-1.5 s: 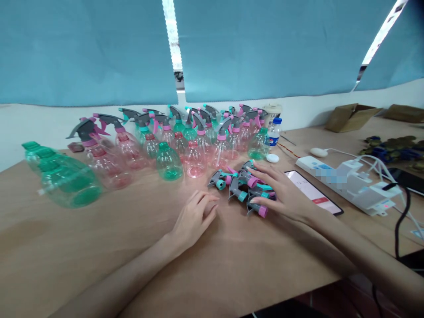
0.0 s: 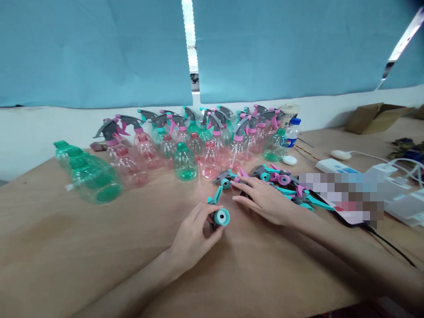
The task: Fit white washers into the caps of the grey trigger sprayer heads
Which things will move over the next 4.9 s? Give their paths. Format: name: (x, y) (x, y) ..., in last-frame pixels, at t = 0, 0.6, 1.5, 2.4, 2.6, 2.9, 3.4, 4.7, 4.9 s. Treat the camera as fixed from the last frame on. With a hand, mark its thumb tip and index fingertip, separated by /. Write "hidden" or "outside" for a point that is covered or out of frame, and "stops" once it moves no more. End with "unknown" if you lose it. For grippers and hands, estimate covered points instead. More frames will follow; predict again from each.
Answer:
grey and teal trigger sprayer head: (217, 213) (204, 211) (206, 212) (204, 211) (204, 211) (204, 212) (204, 214) (210, 216) (210, 216)
white washer: (222, 217) (210, 214) (212, 216) (211, 215) (211, 214) (211, 215) (212, 216) (216, 219) (216, 219)
left hand: (218, 224)/(222, 214) (210, 221)/(213, 208) (213, 224)/(214, 210) (214, 224)/(214, 209) (214, 224)/(215, 209) (215, 225)/(215, 209) (215, 225)/(216, 210) (214, 224)/(220, 212) (215, 225)/(220, 213)
right hand: (236, 200)/(231, 185) (227, 195)/(232, 192) (221, 220)/(218, 210) (215, 230)/(211, 214) (216, 229)/(211, 214) (215, 231)/(210, 215) (217, 231)/(211, 215) (219, 229)/(215, 215) (218, 230)/(216, 217)

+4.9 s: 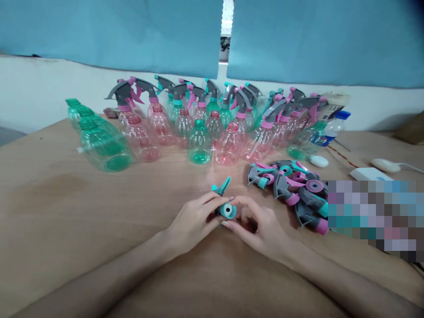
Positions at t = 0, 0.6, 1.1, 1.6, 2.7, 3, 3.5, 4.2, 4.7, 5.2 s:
white washer: (228, 210) (229, 211) (231, 212) (231, 212) (230, 209) (233, 205) (240, 198) (229, 210) stops
right hand: (229, 223)/(229, 208) (228, 223)/(231, 209) (230, 223)/(232, 211) (231, 222)/(232, 213) (231, 212)/(236, 214) (232, 208)/(239, 204) (239, 196)/(241, 203) (234, 208)/(234, 217) (232, 211)/(239, 210) (240, 209)/(236, 211)

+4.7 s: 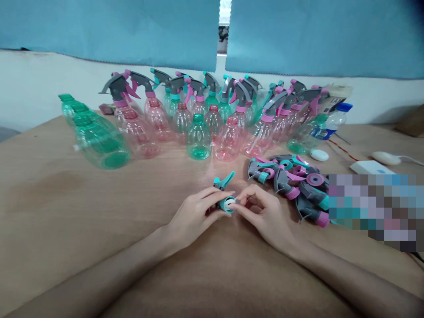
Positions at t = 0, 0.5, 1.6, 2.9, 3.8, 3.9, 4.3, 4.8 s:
grey and teal trigger sprayer head: (224, 201) (224, 199) (222, 199) (217, 194) (224, 200) (223, 199) (221, 195) (220, 195)
white washer: (230, 203) (229, 203) (227, 203) (222, 196) (228, 203) (228, 202) (225, 199) (225, 199)
left hand: (228, 212)/(234, 199) (228, 211)/(233, 198) (226, 209)/(232, 195) (220, 202)/(227, 190) (227, 209)/(232, 196) (227, 208)/(231, 194) (225, 205)/(231, 192) (222, 203)/(229, 192)
right hand: (232, 206)/(239, 205) (241, 204)/(236, 205) (236, 207)/(233, 202) (228, 217)/(223, 205) (228, 226)/(233, 210) (229, 224)/(230, 208) (232, 224)/(227, 208) (236, 216)/(228, 206)

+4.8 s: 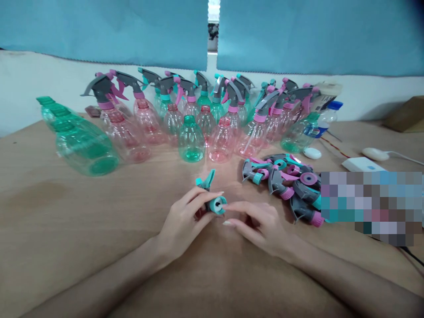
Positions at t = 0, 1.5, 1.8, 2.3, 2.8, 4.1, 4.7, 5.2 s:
grey and teal trigger sprayer head: (213, 201) (216, 200) (193, 195) (159, 206) (155, 204) stops
grey and pink trigger sprayer head: (278, 184) (278, 184) (278, 184) (278, 184) (283, 186) (221, 212) (216, 209) (216, 211)
white washer: (218, 205) (219, 205) (197, 199) hidden hidden hidden hidden hidden
left hand: (216, 208)/(222, 196) (218, 210)/(220, 195) (191, 205)/(201, 192) (158, 221)/(168, 204) (237, 225)/(241, 225) (228, 224)/(231, 208) (221, 218)/(224, 208) (224, 222)/(226, 209)
right hand: (229, 223)/(222, 212) (237, 208)/(236, 197) (232, 209)/(232, 196) (242, 209)/(236, 205) (285, 198)/(289, 189) (234, 221)/(229, 205) (236, 222)/(232, 212) (229, 234)/(223, 214)

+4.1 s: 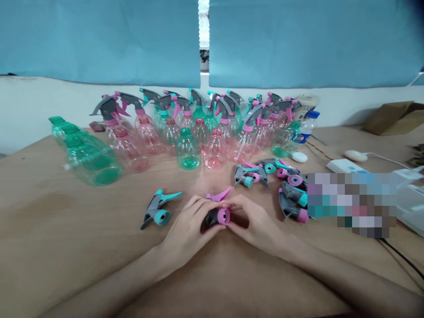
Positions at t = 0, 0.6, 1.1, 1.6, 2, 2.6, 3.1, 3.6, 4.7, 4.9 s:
grey and pink trigger sprayer head: (217, 214) (212, 211) (213, 213) (212, 213) (213, 213) (215, 217) (217, 219) (214, 214) (208, 206) (210, 208)
white washer: hidden (217, 214) (218, 214) (217, 214) (218, 216) (221, 220) (221, 222) hidden (228, 209) (229, 208)
left hand: (224, 224)/(225, 210) (217, 219)/(219, 209) (220, 223)/(221, 210) (221, 222)/(221, 210) (218, 222)/(224, 208) (218, 225)/(226, 216) (218, 226)/(223, 224) (219, 222)/(225, 212) (214, 214)/(217, 201) (215, 216)/(218, 204)
right hand: (229, 221)/(224, 207) (230, 221)/(226, 213) (225, 233)/(218, 215) (223, 234)/(216, 212) (218, 230)/(216, 216) (220, 235)/(218, 219) (218, 233)/(219, 224) (219, 231)/(230, 227) (230, 209)/(223, 212) (230, 205)/(224, 210)

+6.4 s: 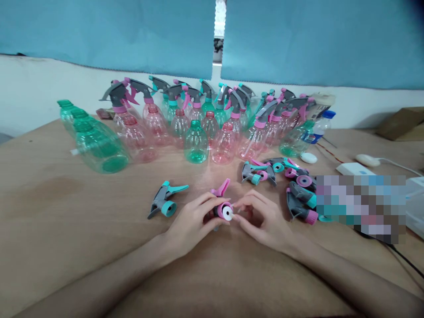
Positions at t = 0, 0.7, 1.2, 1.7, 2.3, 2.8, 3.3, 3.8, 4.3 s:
left hand: (228, 219)/(231, 206) (229, 222)/(232, 207) (231, 229)/(232, 210) stops
right hand: (237, 218)/(233, 211) (236, 223)/(232, 216) (237, 226)/(231, 216) (237, 228)/(233, 219) (236, 225)/(230, 217) (235, 223)/(233, 220) (235, 223)/(232, 220) stops

